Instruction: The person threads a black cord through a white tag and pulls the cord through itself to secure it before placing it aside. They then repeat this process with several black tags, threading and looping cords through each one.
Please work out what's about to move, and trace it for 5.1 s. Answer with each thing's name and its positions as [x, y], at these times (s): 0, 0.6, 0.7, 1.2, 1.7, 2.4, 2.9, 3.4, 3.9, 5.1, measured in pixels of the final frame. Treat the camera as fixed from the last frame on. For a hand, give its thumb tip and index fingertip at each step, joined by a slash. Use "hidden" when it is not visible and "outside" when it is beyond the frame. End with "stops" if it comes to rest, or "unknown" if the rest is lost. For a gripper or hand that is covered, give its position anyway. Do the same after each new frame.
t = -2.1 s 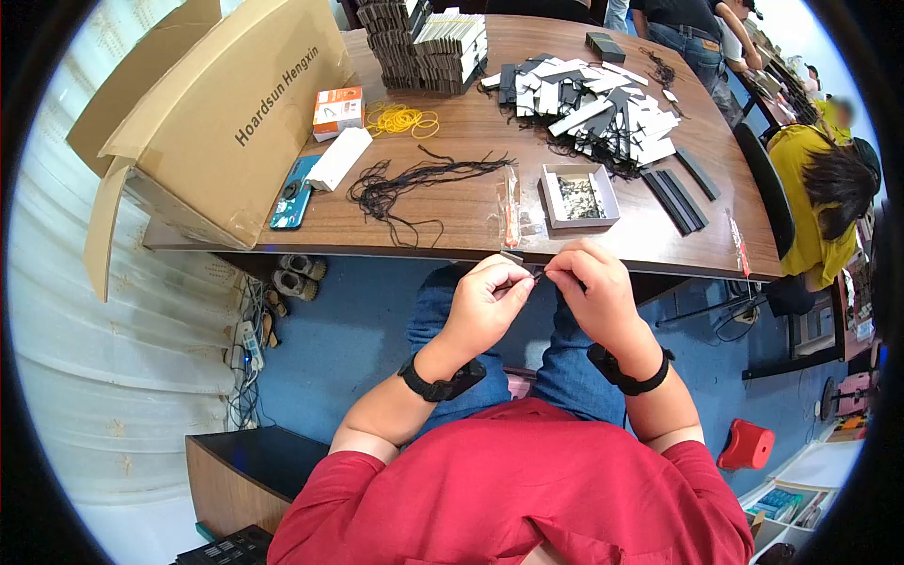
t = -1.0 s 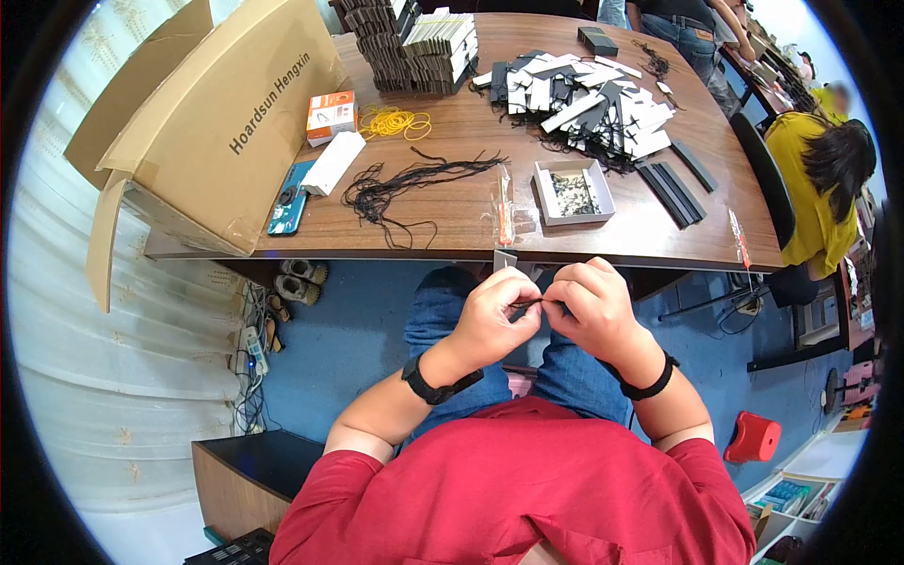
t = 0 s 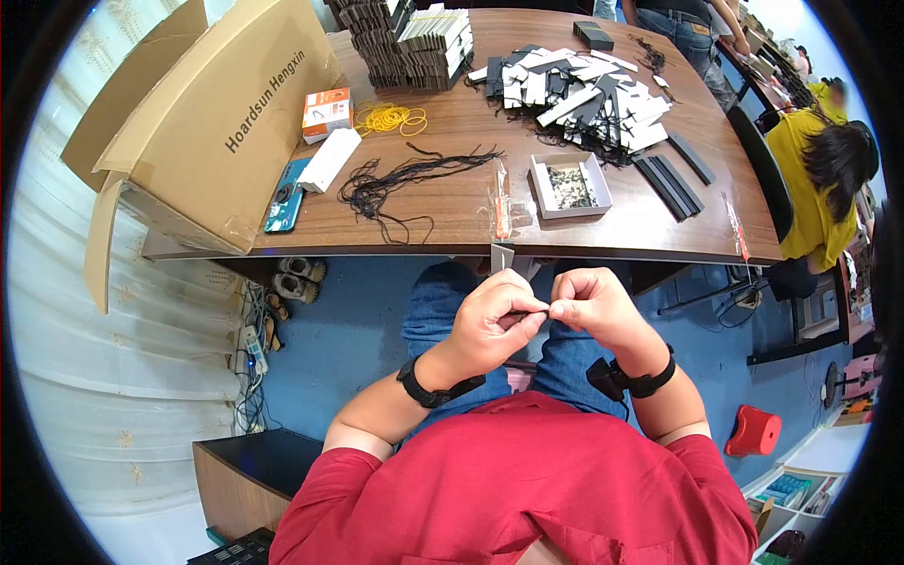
black cord with clasp: [544, 311] [541, 301] [542, 296] [541, 283] [541, 286] [563, 297] [569, 296] [538, 302] [511, 292] [497, 297]
left hand: [541, 317]/[538, 314] [542, 310]/[539, 304] [543, 304]/[541, 300] [529, 286]/[537, 288] [539, 295]/[539, 290] [551, 305]/[557, 293] [556, 303]/[556, 299] [497, 305]/[497, 304] [505, 291]/[509, 295] [490, 275]/[496, 272]
right hand: [548, 313]/[565, 315] [553, 308]/[560, 299] [551, 305]/[556, 294] [553, 296]/[551, 281] [551, 295]/[554, 285] [578, 302]/[583, 299] [585, 314]/[585, 287] [565, 307]/[568, 300] [511, 298]/[509, 287] [508, 284]/[502, 293]

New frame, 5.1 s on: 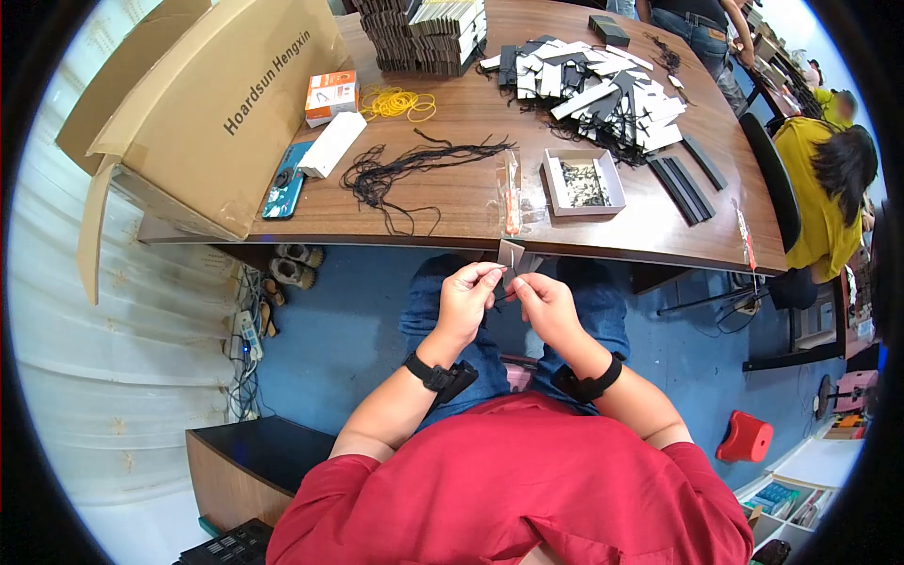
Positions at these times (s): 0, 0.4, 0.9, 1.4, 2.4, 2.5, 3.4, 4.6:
white and black paper tag: [510, 257] [510, 257] [510, 257] [504, 264] [509, 283] [506, 289] [518, 292] [543, 298]
black cord with clasp: [504, 295] [523, 265] [510, 267] [511, 272] [508, 279] [507, 286] [516, 285] [542, 288]
left hand: [498, 272]/[504, 268] [511, 276]/[511, 274] [507, 283]/[511, 280] [507, 283]/[510, 279] [506, 284]/[515, 284] [507, 285]/[515, 291] [506, 295]/[509, 291] [529, 293]/[538, 272]
right hand: [516, 281]/[509, 291] [537, 260]/[537, 244] [524, 258]/[522, 248] [523, 263]/[521, 254] [520, 278]/[524, 271] [517, 289]/[520, 281] [531, 274]/[537, 274] [580, 272]/[555, 262]

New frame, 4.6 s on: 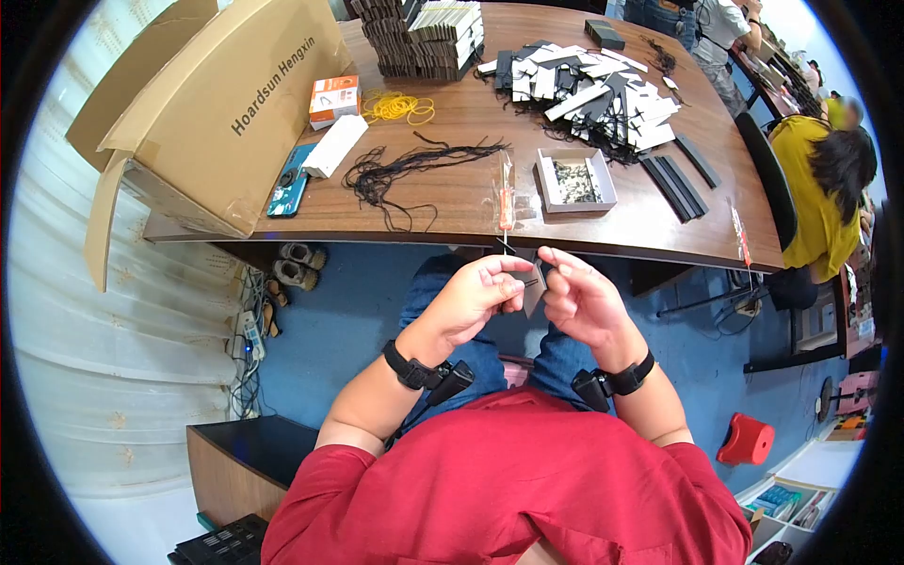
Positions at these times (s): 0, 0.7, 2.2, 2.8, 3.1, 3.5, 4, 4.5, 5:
white and black paper tag: [534, 290] hidden [520, 296] [519, 316] [509, 309] [518, 317] [536, 314] [612, 116] [616, 132]
black cord with clasp: [533, 280] [513, 294] [546, 254] [576, 250] [577, 236] [585, 243] [583, 284] hidden hidden
left hand: [520, 284]/[529, 265] [520, 285]/[532, 267] [533, 263]/[533, 232] [557, 300]/[558, 229] [545, 257]/[534, 203] [560, 302]/[566, 231] [546, 327]/[561, 278] [515, 305]/[528, 291] [495, 294]/[501, 282]
right hand: [569, 263]/[544, 254] [533, 302]/[531, 292] [564, 259]/[568, 254] [597, 217]/[593, 216] [592, 229]/[587, 231] [598, 234]/[598, 228] [591, 273]/[588, 272] [648, 58]/[667, 24] [652, 195]/[659, 171]

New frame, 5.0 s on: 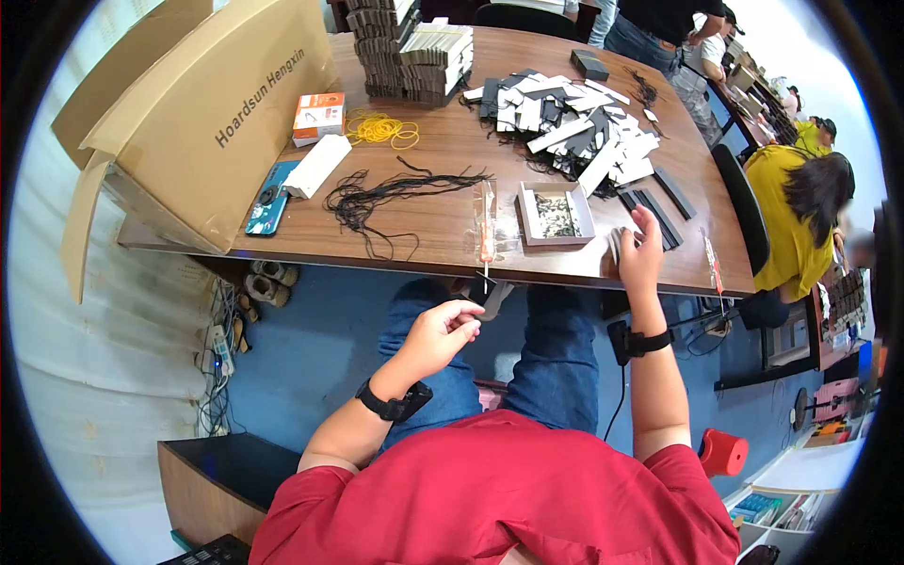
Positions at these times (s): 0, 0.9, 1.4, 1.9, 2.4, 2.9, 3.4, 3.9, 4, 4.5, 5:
white and black paper tag: hidden [319, 160] [301, 152] [490, 335] [487, 306] [486, 305] [484, 282] stops
black cord: hidden hidden hidden hidden hidden hidden [391, 242] [420, 265] [415, 265] [614, 274] [539, 314]
left hand: [476, 325]/[481, 313] [307, 192]/[287, 185] [283, 176]/[280, 174] [472, 328]/[482, 315] [476, 298]/[480, 290] [475, 296]/[480, 287] [419, 263]/[409, 251] [415, 269]/[416, 263] [409, 265]/[411, 259] [365, 216]/[366, 213] [494, 353]/[503, 337]
right hand: [630, 229]/[638, 206] [617, 235]/[618, 232] [618, 236]/[618, 230] [513, 329]/[519, 305] [499, 303]/[502, 297] [499, 304]/[503, 300] [503, 302]/[512, 304] [431, 278]/[434, 267] [422, 267]/[427, 262] [629, 272]/[623, 263] [549, 314]/[541, 314]

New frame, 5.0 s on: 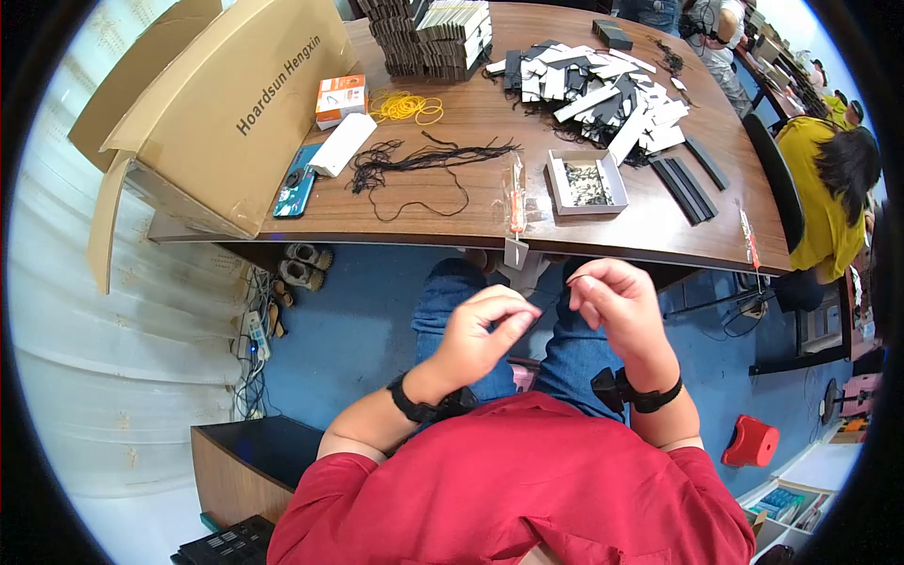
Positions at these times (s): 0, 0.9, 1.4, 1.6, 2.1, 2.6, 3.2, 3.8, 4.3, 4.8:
black cord: [569, 282] [540, 282] [536, 290] [543, 298] [542, 288] [543, 282] [532, 281] [561, 330] [558, 330] [550, 316]
small black cord clasp: hidden hidden hidden hidden hidden hidden hidden [573, 330] [563, 332] [553, 316]
left hand: [523, 325]/[532, 309] [524, 290]/[533, 280] [520, 290]/[528, 281] [521, 296]/[528, 282] [538, 289]/[541, 290] [541, 287]/[541, 284] [529, 288]/[529, 283] [551, 339]/[557, 332] [548, 340]/[553, 330] [545, 322]/[543, 322]
right hand: [580, 283]/[571, 283] [549, 310]/[555, 284] [548, 306]/[552, 295] [552, 304]/[555, 296] [552, 293]/[554, 286] [567, 172]/[574, 172] [565, 270]/[567, 264] [582, 333]/[582, 314] [570, 334]/[566, 298] [555, 322]/[558, 308]

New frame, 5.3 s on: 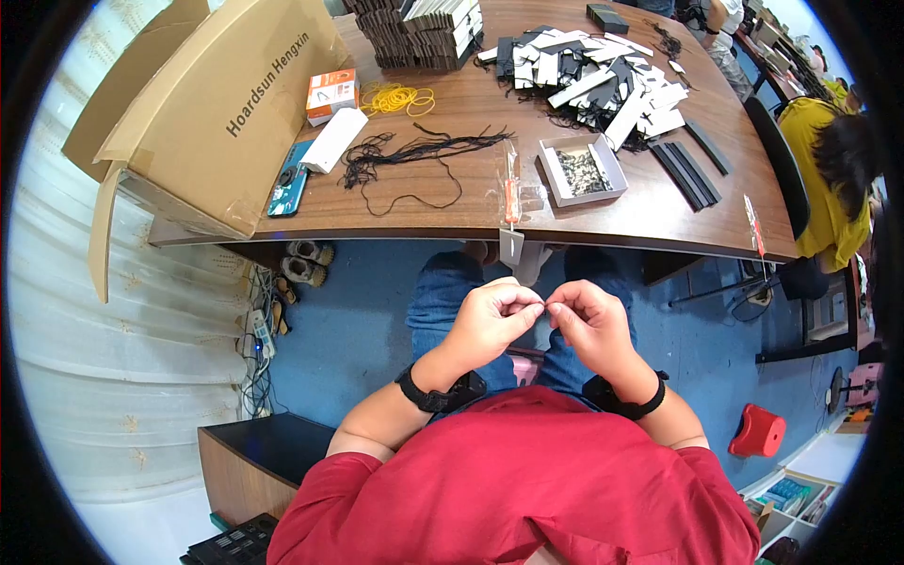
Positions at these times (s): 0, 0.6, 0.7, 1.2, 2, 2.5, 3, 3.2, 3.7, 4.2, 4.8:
black cord: [544, 304] [460, 274] [453, 273] [471, 265] [542, 285] [547, 282] [557, 282] [529, 262] [552, 270] stops
small black cord clasp: [547, 304] hidden hidden hidden [563, 277] [562, 280] [561, 282] [558, 278] [552, 268] stops
left hand: [540, 309]/[540, 309] [373, 215]/[381, 214] [356, 217]/[366, 212] [365, 224]/[370, 217] [550, 286]/[555, 278] [553, 286]/[553, 287] [552, 285]/[551, 287] [528, 260]/[532, 262] [544, 274]/[550, 275] [545, 275]/[544, 276] [548, 282]/[549, 281]
right hand: [551, 308]/[552, 305] [537, 329]/[526, 333] [549, 325]/[538, 327] [574, 306]/[573, 303] [565, 291]/[564, 250] [588, 284]/[590, 249] [575, 292]/[584, 280] [567, 333]/[571, 325] [561, 279]/[569, 271] [562, 278]/[571, 269] [567, 285]/[569, 269]

